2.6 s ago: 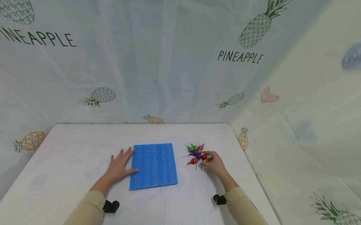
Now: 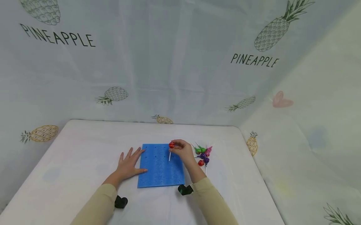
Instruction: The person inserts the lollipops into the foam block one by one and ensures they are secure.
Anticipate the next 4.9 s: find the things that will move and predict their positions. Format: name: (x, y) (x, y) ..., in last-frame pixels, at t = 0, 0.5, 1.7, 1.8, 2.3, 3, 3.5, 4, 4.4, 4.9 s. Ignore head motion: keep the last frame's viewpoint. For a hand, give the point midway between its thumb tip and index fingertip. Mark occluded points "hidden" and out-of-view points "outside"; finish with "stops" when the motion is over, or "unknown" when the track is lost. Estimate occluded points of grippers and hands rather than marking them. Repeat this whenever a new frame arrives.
red lollipop: (171, 146) (159, 143) (147, 139) (147, 139) stops
right hand: (170, 147) (159, 144) (146, 140) (146, 140) (145, 141) (145, 143) (144, 143) (152, 145) (162, 150) (178, 156)

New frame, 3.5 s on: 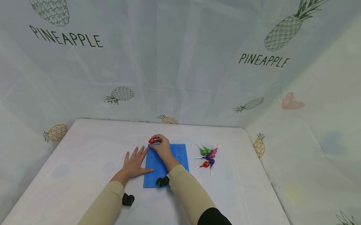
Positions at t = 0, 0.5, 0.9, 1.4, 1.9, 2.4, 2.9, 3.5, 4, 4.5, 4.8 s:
red lollipop: (205, 164) (205, 164) (205, 164) (205, 164) (206, 164) (207, 165) (207, 164) (207, 164) (207, 164) (202, 162) (196, 156)
right hand: (149, 143) (157, 145) (167, 150) (183, 157) (197, 164) (203, 167) (203, 166) (205, 168) (206, 168) (202, 166) (197, 160)

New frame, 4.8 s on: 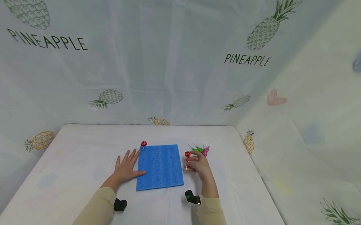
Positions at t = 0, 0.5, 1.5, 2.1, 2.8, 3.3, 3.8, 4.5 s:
red lollipop: (187, 156) (174, 149) (157, 140) (153, 140) (154, 142) stops
right hand: (189, 159) (175, 152) (156, 145) (152, 144) (153, 146) stops

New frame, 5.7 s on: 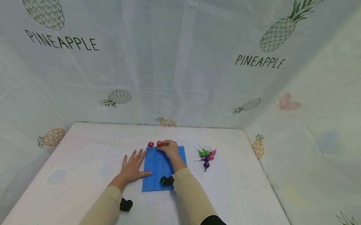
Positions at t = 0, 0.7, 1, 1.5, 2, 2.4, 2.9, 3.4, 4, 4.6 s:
right hand: (157, 148) (156, 147) (158, 145) (160, 145) (158, 144) (158, 143) (158, 143) (161, 144) (172, 151) (187, 154)

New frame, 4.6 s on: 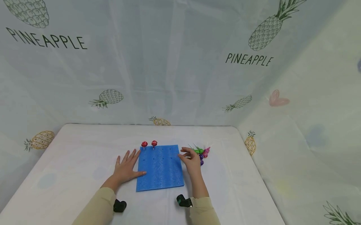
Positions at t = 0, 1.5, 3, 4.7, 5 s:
purple lollipop: (201, 162) (201, 162) (199, 157) (174, 141) (171, 139)
right hand: (180, 153) (202, 162) (199, 159) (174, 142) (169, 140)

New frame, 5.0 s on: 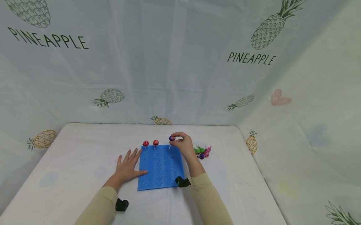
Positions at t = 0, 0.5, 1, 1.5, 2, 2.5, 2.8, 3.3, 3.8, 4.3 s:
purple lollipop: (172, 139) (168, 138) (166, 140) (166, 140) stops
right hand: (171, 140) (167, 139) (164, 141) (164, 142) (164, 142) (163, 143) (162, 144) (162, 144) (163, 144) (171, 148)

